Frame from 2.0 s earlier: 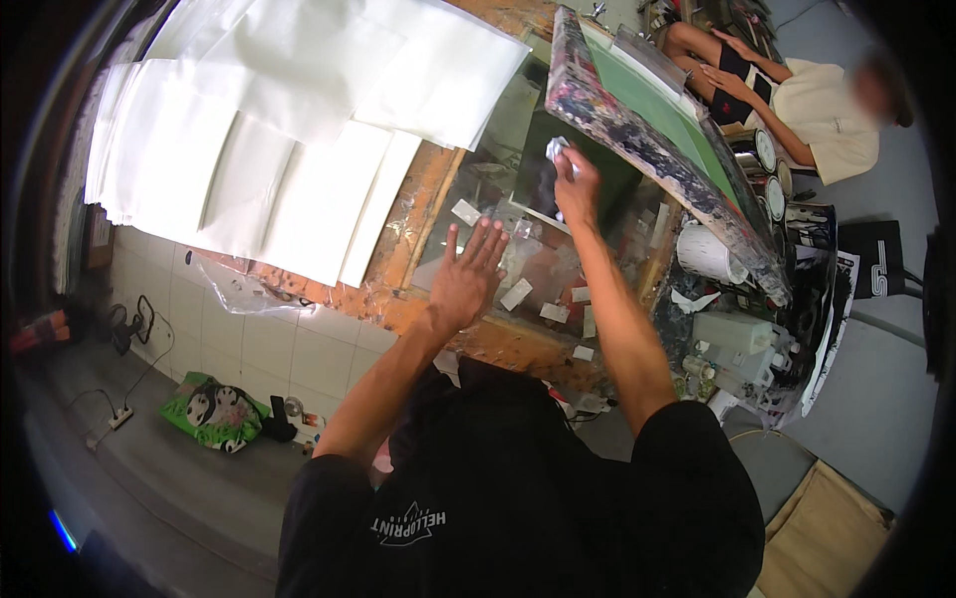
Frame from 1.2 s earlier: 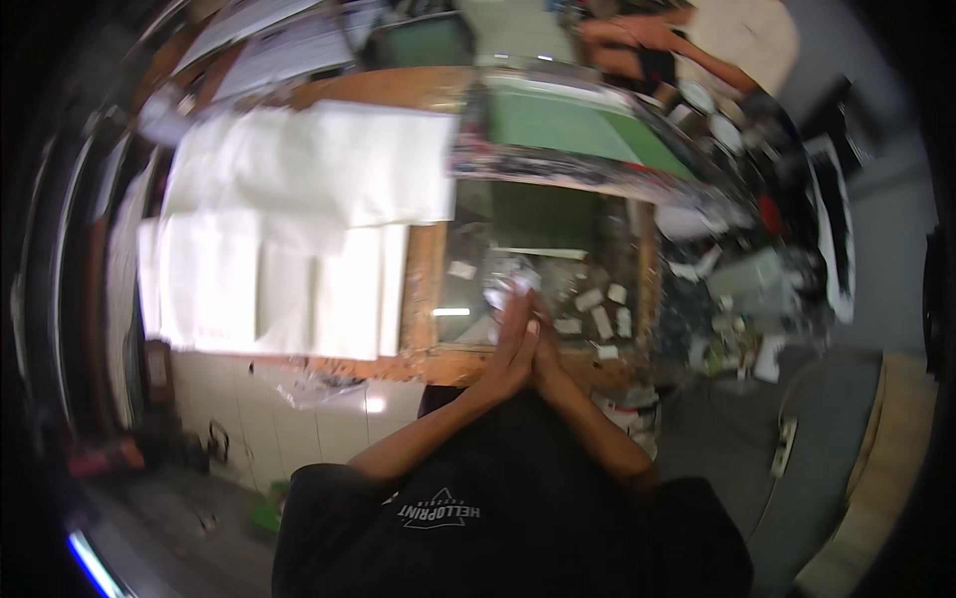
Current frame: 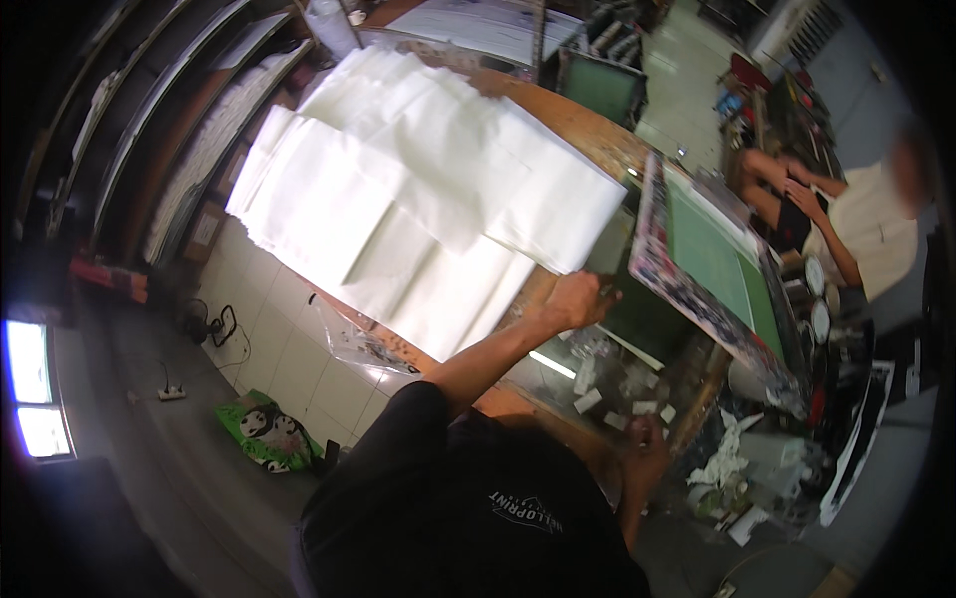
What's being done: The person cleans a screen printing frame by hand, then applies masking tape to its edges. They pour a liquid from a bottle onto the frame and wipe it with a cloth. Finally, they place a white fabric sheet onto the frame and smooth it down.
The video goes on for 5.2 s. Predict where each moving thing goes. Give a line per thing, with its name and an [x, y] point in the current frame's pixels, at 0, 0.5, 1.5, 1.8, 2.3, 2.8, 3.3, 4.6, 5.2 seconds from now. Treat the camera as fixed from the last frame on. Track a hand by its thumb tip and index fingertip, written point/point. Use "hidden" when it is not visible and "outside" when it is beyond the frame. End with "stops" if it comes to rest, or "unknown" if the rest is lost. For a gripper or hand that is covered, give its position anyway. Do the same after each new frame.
stack of white fabric sheets: [553, 197] [553, 197] [555, 204] [540, 193] [538, 186] [529, 182] [522, 176] [483, 209] [589, 381]
left hand: [606, 284]/[605, 274] [372, 125]/[362, 112] [473, 167]/[475, 149] [460, 165]/[453, 135] [461, 165]/[457, 137] [451, 160]/[455, 134] [438, 152]/[434, 122] [357, 184]/[358, 110] [488, 386]/[455, 346]
right hand: [637, 427]/[651, 415] [512, 325]/[514, 314] [624, 235]/[630, 239] [590, 241]/[617, 233] [583, 237]/[606, 228] [584, 236]/[608, 231] [580, 237]/[605, 228] [521, 269]/[501, 248] [626, 420]/[635, 409]

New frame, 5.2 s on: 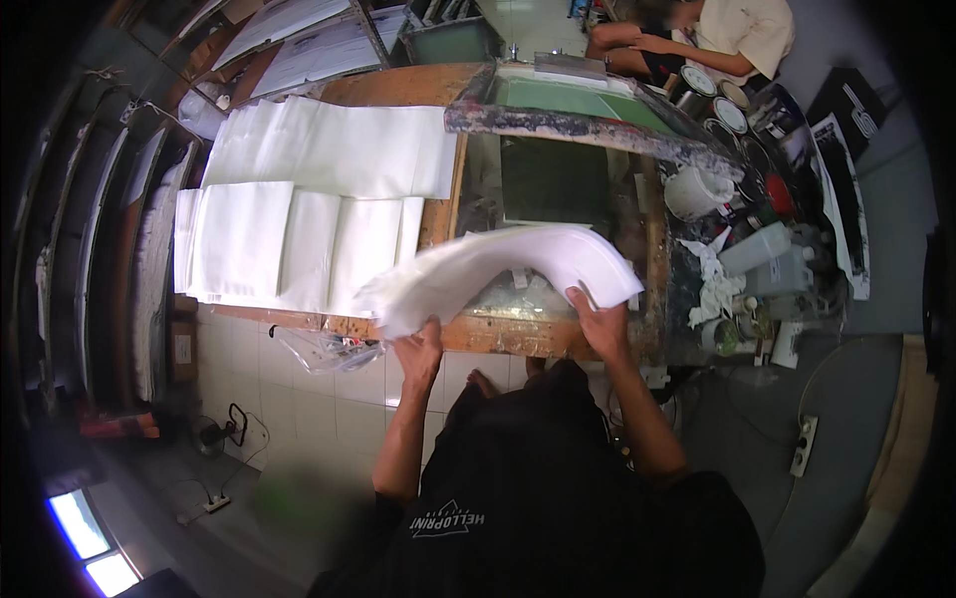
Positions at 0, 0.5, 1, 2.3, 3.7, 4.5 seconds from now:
stack of white fabric sheets: [505, 257] [511, 268] [508, 273] [523, 218] [533, 210] [527, 206]
left hand: [430, 313]/[386, 293] [443, 304]/[415, 279] [431, 299]/[418, 283] [450, 180]/[447, 172] [456, 185]/[435, 170] [459, 186]/[433, 172]
right hand: [576, 285]/[582, 274] [586, 299]/[593, 293] [587, 303]/[596, 293] [595, 213]/[616, 198] [603, 235]/[612, 220] [604, 235]/[610, 222]

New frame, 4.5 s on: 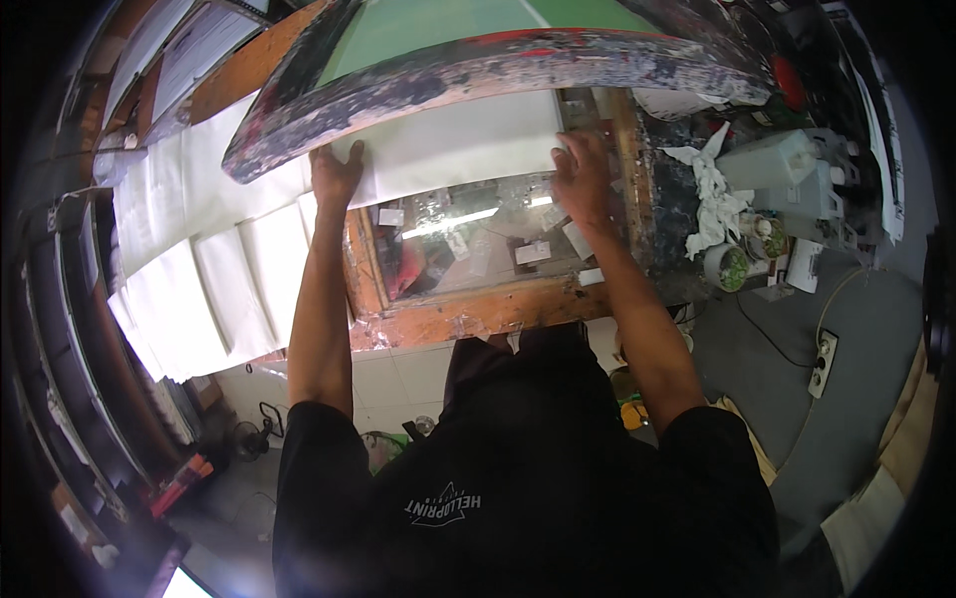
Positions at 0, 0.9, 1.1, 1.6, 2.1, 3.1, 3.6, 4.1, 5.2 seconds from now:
stack of white fabric sheets: [445, 142] [452, 150] [454, 149] [420, 132] [407, 130] [453, 145] [444, 148] [446, 154] [462, 161]
left hand: [359, 144]/[326, 139] [395, 122]/[390, 112] [440, 112]/[435, 102] [453, 157]/[427, 135] [472, 334]/[460, 318] [410, 157]/[389, 141] [361, 189]/[333, 186] [408, 204]/[389, 183] [433, 181]/[424, 159]
right hand: [555, 153]/[558, 135] [537, 155]/[531, 144] [537, 152]/[531, 140] [541, 144]/[537, 132] [548, 141]/[547, 128] [546, 165]/[541, 156] [550, 164]/[545, 154] [550, 174]/[542, 163] [565, 180]/[561, 162]

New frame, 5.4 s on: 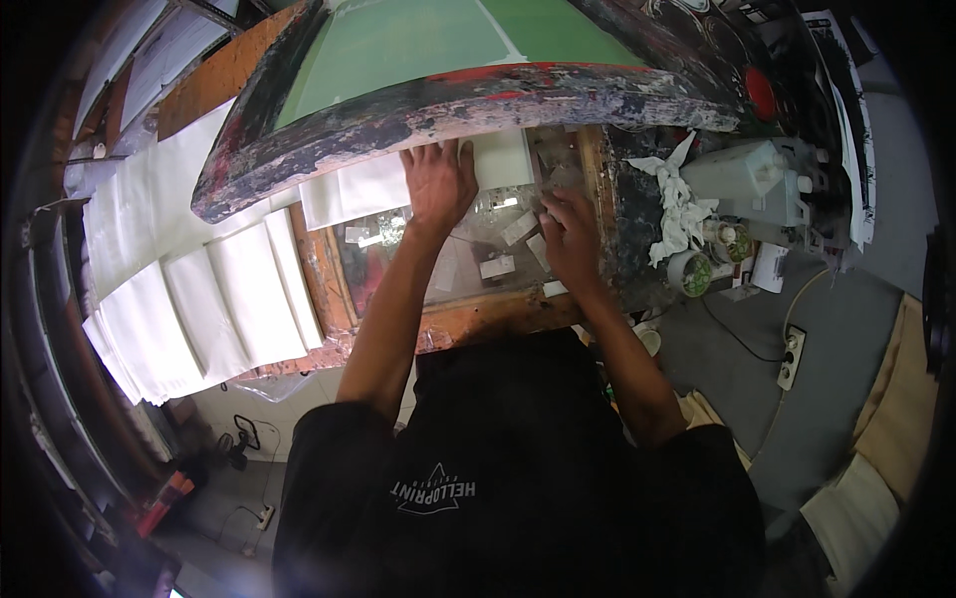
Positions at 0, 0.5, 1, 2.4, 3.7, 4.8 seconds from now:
stack of white fabric sheets: [403, 179] [389, 145] [397, 154] [421, 158] [312, 153] [312, 153]
green mesh screen printing frame: [448, 45] [448, 45] [448, 45] [455, 19] [458, 102] [435, 80]
left hand: [467, 148]/[451, 125] [475, 128]/[458, 91] [377, 82]/[370, 66] [233, 149]/[296, 127] [376, 227]/[394, 218] [147, 341]/[153, 301]
right hand: [548, 217]/[546, 203] [499, 162]/[492, 148] [491, 170]/[482, 155] [530, 111]/[531, 102] [590, 232]/[603, 210] outside

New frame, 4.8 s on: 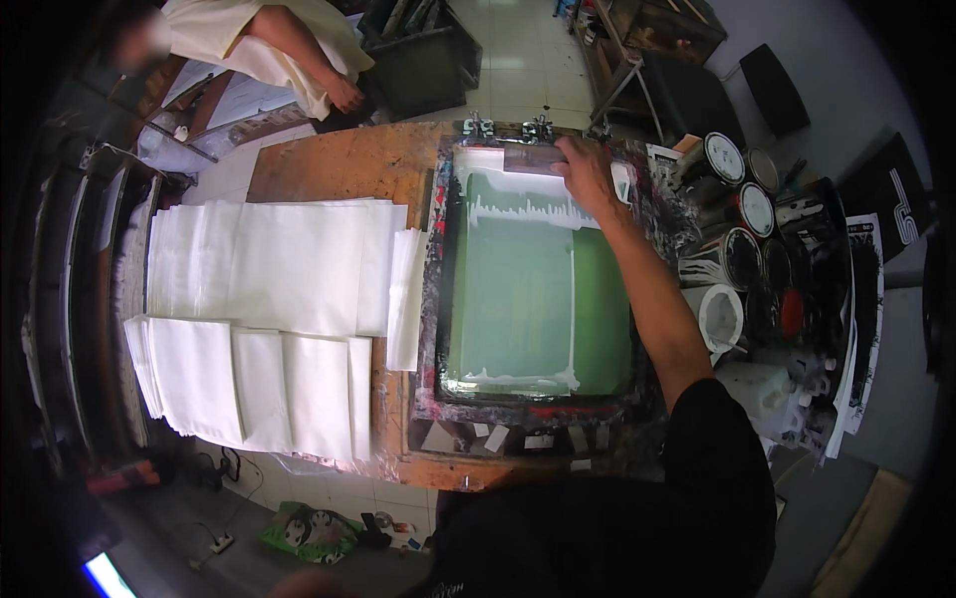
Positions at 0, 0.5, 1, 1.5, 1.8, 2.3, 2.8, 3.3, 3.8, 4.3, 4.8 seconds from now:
squeegee: [544, 158] [527, 150] [525, 163] [572, 168] [534, 168] [549, 195] [535, 155] [560, 168] [547, 202] [530, 148] [544, 149]
left hand: [295, 493]/[288, 447] [373, 376]/[363, 326] outside [565, 597]/[595, 594] outside outside [433, 499]/[460, 502] [411, 510]/[409, 516] [429, 509]/[421, 516] [432, 513]/[426, 522] [373, 420]/[363, 411]
right hand: [557, 166]/[558, 139] [537, 158]/[531, 142] [538, 171]/[531, 155] [589, 174]/[576, 152] [551, 172]/[544, 153] [561, 199]/[552, 179] [524, 157]/[509, 140] [578, 171]/[571, 153] [557, 206]/[549, 185] [543, 154]/[532, 122] [599, 346]/[633, 319]

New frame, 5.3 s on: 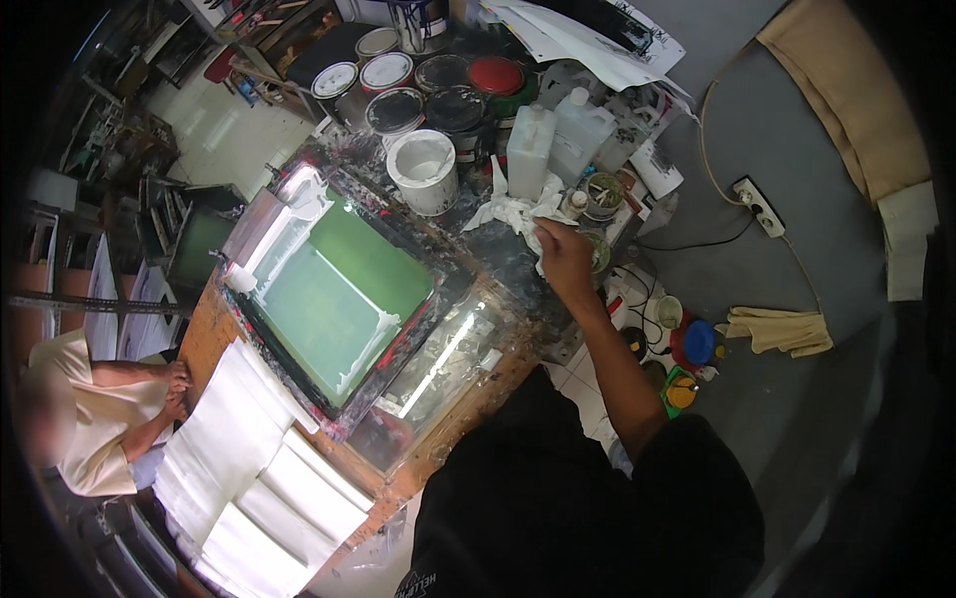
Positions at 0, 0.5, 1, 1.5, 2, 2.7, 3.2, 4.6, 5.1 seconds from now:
crumpled white rag: [535, 218] [529, 217] [516, 228] [532, 212] [541, 212] [517, 226] [525, 221] [526, 234] [505, 247]
translucent plastic jug: [529, 151] [529, 151] [529, 151] [529, 151] [529, 151] [529, 151] [529, 151] [508, 113] [500, 115]
left hand: [166, 386]/[168, 382] [428, 492]/[424, 498] [455, 511]/[452, 516] [461, 506]/[457, 508] [448, 467]/[446, 462] [529, 306]/[505, 274] [525, 293]/[504, 262] [523, 150]/[475, 130] [518, 148]/[467, 134]
right hand: [539, 237]/[536, 225] [519, 247]/[515, 233] [517, 219]/[510, 207] [562, 172]/[559, 170] [594, 115]/[590, 115] [535, 264]/[528, 250] [553, 247]/[543, 231] [532, 228]/[543, 206] [509, 265]/[512, 246]

